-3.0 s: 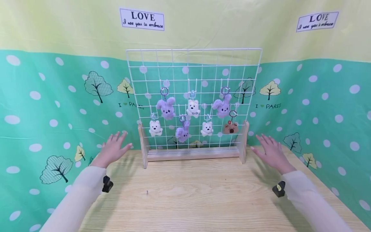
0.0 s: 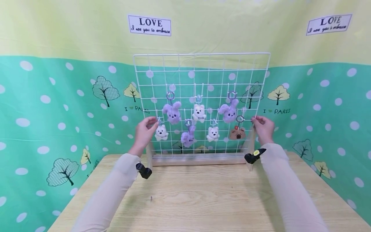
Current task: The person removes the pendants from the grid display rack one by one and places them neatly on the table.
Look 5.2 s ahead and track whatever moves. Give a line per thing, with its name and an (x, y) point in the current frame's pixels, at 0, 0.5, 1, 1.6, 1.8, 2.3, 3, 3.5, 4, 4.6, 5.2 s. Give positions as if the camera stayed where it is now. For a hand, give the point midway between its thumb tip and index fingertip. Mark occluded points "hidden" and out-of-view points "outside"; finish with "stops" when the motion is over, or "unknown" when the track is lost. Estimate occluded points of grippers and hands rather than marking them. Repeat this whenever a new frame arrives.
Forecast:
white plush dog pendant: (162, 133) (162, 133) (161, 133) (162, 133) (161, 133) (160, 137) (161, 149) (162, 157) (163, 166) (160, 179) (164, 182)
left hand: (155, 120) (156, 123) (158, 123) (156, 121) (156, 121) (156, 125) (157, 138) (157, 148) (157, 159) (156, 171) (161, 172)

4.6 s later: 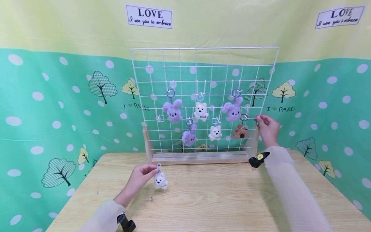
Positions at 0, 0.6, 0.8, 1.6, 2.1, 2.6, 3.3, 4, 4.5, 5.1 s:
left hand: (156, 171) (162, 173) (163, 172) (161, 168) (162, 169) (165, 171) (165, 170) (164, 153) (160, 130) (159, 105)

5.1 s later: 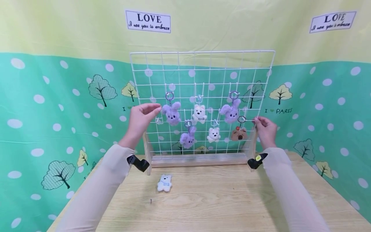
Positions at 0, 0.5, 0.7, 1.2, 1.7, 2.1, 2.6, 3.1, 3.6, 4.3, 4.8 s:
purple plush bunny pendant: (172, 114) (172, 114) (172, 114) (172, 114) (173, 113) (172, 113) (171, 116) (172, 124) (172, 135) (176, 154) (178, 166)
left hand: (158, 107) (162, 99) (165, 98) (165, 97) (167, 98) (165, 97) (165, 98) (165, 105) (166, 117) (169, 140) (171, 154)

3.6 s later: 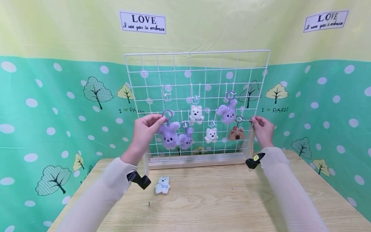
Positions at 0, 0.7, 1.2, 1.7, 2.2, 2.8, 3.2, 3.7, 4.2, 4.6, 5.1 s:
purple plush bunny pendant: (169, 136) (174, 155) (176, 168) (177, 178) (177, 189) (182, 189) (182, 187) (183, 186) (183, 182) stops
left hand: (162, 118) (166, 142) (168, 155) (170, 166) (171, 179) (175, 178) (176, 174) (178, 171) stops

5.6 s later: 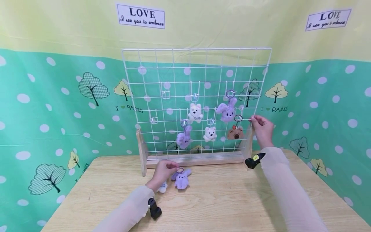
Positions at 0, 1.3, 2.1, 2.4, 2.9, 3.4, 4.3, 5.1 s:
purple plush bunny pendant: (184, 139) (184, 139) (184, 139) (184, 139) (184, 139) (187, 142) (194, 165) (199, 188)
left hand: (176, 169) (172, 139) (180, 128) (180, 127) (179, 125) (182, 128) (189, 152) (195, 175)

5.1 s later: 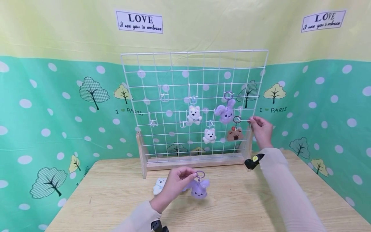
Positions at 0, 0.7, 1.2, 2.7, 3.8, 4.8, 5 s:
purple plush bunny pendant: (199, 189) (201, 187) (202, 185) stops
left hand: (194, 177) (197, 176) (197, 171) (197, 169) (193, 154) (190, 117) (190, 110)

